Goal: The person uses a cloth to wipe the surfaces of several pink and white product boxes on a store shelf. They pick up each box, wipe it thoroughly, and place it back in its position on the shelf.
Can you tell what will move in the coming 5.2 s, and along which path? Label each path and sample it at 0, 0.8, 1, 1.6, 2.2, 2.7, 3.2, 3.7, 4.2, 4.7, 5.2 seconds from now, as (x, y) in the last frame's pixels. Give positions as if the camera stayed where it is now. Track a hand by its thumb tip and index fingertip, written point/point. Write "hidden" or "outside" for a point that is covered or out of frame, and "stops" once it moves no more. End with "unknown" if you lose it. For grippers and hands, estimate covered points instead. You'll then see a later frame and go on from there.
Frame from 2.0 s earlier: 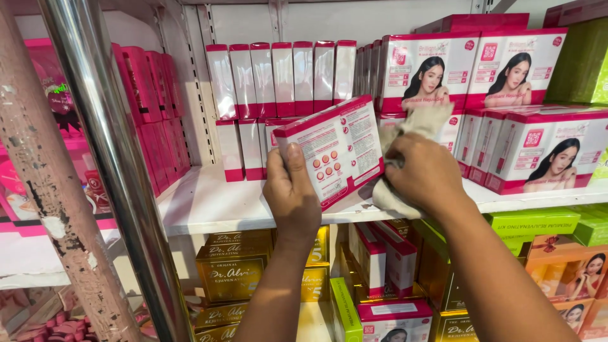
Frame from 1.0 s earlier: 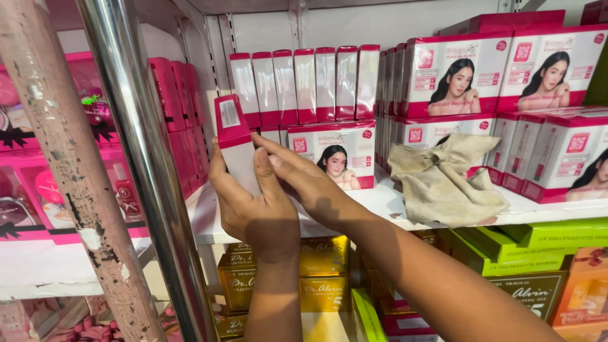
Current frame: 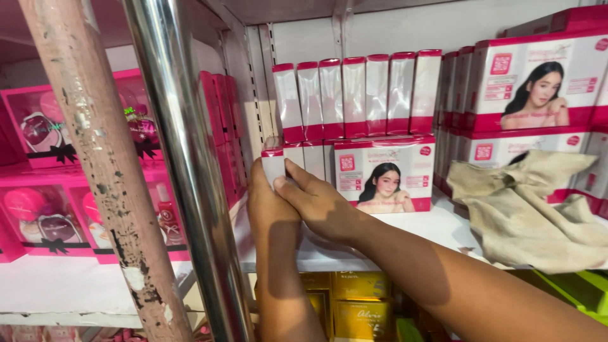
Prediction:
pink and white product box: (275, 169) (269, 156) (271, 162) (271, 160) (274, 161) (275, 164) (276, 164) (269, 164) (274, 160) (276, 175) (276, 175)
left hand: (285, 172)/(271, 157) (300, 179)/(255, 151) (296, 189)/(269, 159) (293, 209)/(272, 168) (297, 208)/(279, 165) (291, 214)/(272, 175) (294, 207)/(294, 163) (293, 211)/(282, 163) (285, 214)/(268, 164) (343, 189)/(315, 138) (461, 188)/(425, 128)
right hand: (279, 182)/(285, 161) (280, 168)/(259, 147) (284, 171)/(266, 153) (278, 177)/(266, 151) (288, 185)/(270, 148) (289, 183)/(278, 151) (300, 187)/(283, 160) (285, 180)/(264, 150) (283, 175)/(276, 143) (335, 172)/(321, 133) (473, 194)/(499, 124)

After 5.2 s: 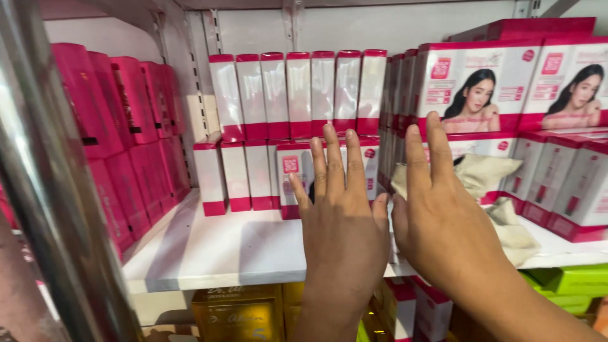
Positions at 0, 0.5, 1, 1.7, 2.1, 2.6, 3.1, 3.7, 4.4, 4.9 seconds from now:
beige wiping cloth: (489, 195) (489, 195) (489, 195) (489, 195) (489, 195) (489, 195) (489, 195) (439, 215) (451, 200) (311, 208)
pink and white product box: (587, 190) (587, 190) (587, 190) (599, 185) outside (487, 155) (370, 174) (350, 192) (345, 202) (343, 203)
left hand: (385, 197)/(346, 133) (497, 218)/(455, 149) (606, 232)/(548, 164) (603, 224)/(546, 177) (602, 214)/(564, 153) (462, 192)/(436, 131) (342, 200)/(319, 162) (312, 185)/(299, 181) (298, 193)/(291, 183) (289, 192)/(301, 184)
right hand: (398, 202)/(420, 131) (506, 228)/(544, 147) outside (593, 219)/outside (605, 211)/outside (489, 194)/outside (383, 220)/(450, 143) (380, 248)/(403, 184) (447, 198)/(475, 172) (326, 223)/(323, 175)

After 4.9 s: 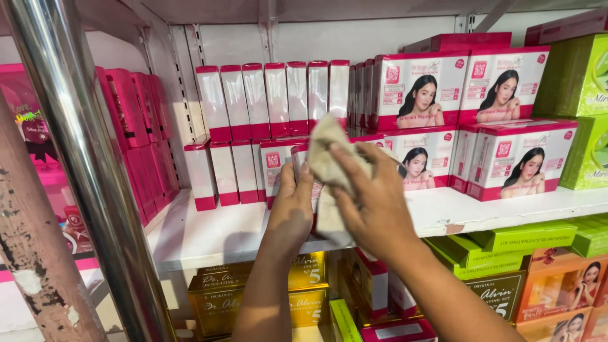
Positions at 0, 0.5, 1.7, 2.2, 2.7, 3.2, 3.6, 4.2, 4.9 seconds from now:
beige wiping cloth: (333, 171) (335, 166) (377, 176) (335, 168) (370, 142) (309, 186) (399, 157) (397, 161) (366, 176)
pink and white product box: (344, 181) (340, 180) (337, 177) (328, 182) (331, 180) (332, 175) (328, 168) (325, 164) (345, 143)
left hand: (304, 165)/(310, 161) (308, 166)/(299, 153) (308, 176)/(307, 179) (304, 168)/(315, 177) (294, 159)/(297, 158) (271, 152)/(315, 155) (303, 167)/(312, 169) (293, 163)/(303, 165) (320, 181)/(324, 161)
right hand: (339, 190)/(338, 145) (352, 194)/(327, 161) (386, 173)/(394, 148) (343, 194)/(348, 146) (358, 166)/(375, 123) (309, 226)/(316, 162) (383, 185)/(394, 146) (392, 188)/(394, 151) (352, 198)/(381, 160)

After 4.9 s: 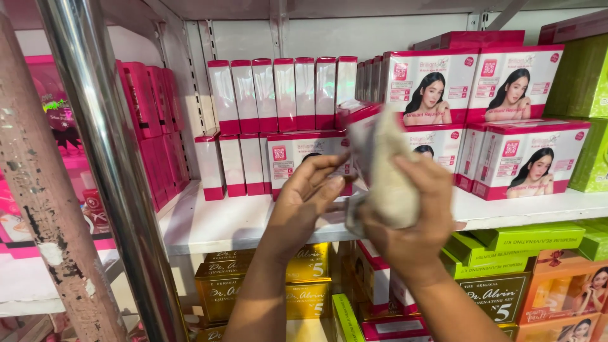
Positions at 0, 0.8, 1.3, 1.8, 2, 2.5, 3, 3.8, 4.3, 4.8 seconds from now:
beige wiping cloth: (389, 176) (436, 151) (363, 169) (385, 185) (381, 191) (387, 187) (373, 200) (403, 188) stops
pink and white product box: (366, 143) (349, 171) (342, 181) (344, 183) (342, 183) (328, 160) (309, 142) (209, 93) (186, 73) (188, 82)
left hand: (339, 180)/(342, 161) (314, 172)/(307, 167) (329, 174)/(317, 170) (328, 174)/(313, 164) (341, 196)/(313, 162) (323, 187)/(281, 153) (315, 184)/(288, 165) (245, 153)/(188, 142) (207, 101)/(165, 74) (211, 97)/(166, 81)
right hand: (370, 199)/(403, 161) (406, 157)/(459, 132) (369, 159)/(365, 129) (389, 172)/(385, 151) (387, 169)/(387, 147) (389, 178)/(421, 157) (383, 187)/(388, 181) (251, 168)/(235, 114) (211, 110)/(205, 78) (203, 107)/(202, 80)

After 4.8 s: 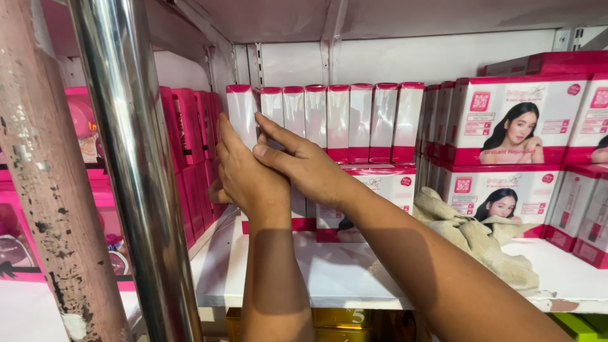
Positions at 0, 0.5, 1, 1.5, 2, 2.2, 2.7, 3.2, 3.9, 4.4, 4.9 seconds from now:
left hand: (264, 133)/(220, 117) (263, 143)/(234, 128) (243, 140)/(246, 130) (254, 152)/(223, 160) (277, 169)/(239, 159) (282, 166)/(232, 156) (313, 159)/(254, 129) (404, 190)/(373, 144) (557, 217)/(528, 158) outside outside/(599, 182)
right hand: (258, 148)/(257, 116) (255, 160)/(255, 126) (253, 160)/(251, 143) (255, 158)/(252, 141) (283, 169)/(284, 149) (296, 173)/(296, 153) (326, 184)/(328, 153) (412, 196)/(413, 156) (579, 220)/(593, 172) outside outside

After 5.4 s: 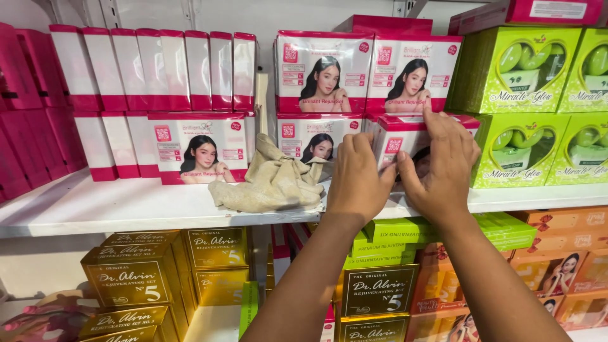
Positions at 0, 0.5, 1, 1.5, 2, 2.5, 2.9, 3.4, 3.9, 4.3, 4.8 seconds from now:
beige wiping cloth: (274, 181) (274, 181) (274, 181) (241, 192) (294, 160) (204, 192) (199, 172) (199, 170) (246, 126) (236, 131) (269, 150)
pink and white product box: (426, 152) (386, 139) (217, 120) (174, 139) (170, 156) (194, 169) (180, 170) (189, 172) (189, 171) (184, 173) (191, 163)
left hand: (396, 167)/(369, 139) (375, 152)/(344, 136) (226, 130)/(208, 121) (131, 138)/(132, 138) (136, 142)/(156, 143) (199, 146)/(205, 141) (186, 149)/(203, 136) (185, 150)/(197, 136) (190, 156)/(187, 132) (199, 169)/(202, 146) (190, 159)/(198, 155)
right hand: (400, 155)/(428, 109) (457, 140)/(466, 125) (304, 157)/(319, 119) (230, 203)/(257, 157) (307, 158)/(312, 148) (207, 219)/(208, 182) (200, 204)/(190, 156) (205, 200)/(192, 156) (259, 143)/(258, 106) (250, 139)/(242, 110) (276, 160)/(282, 130)

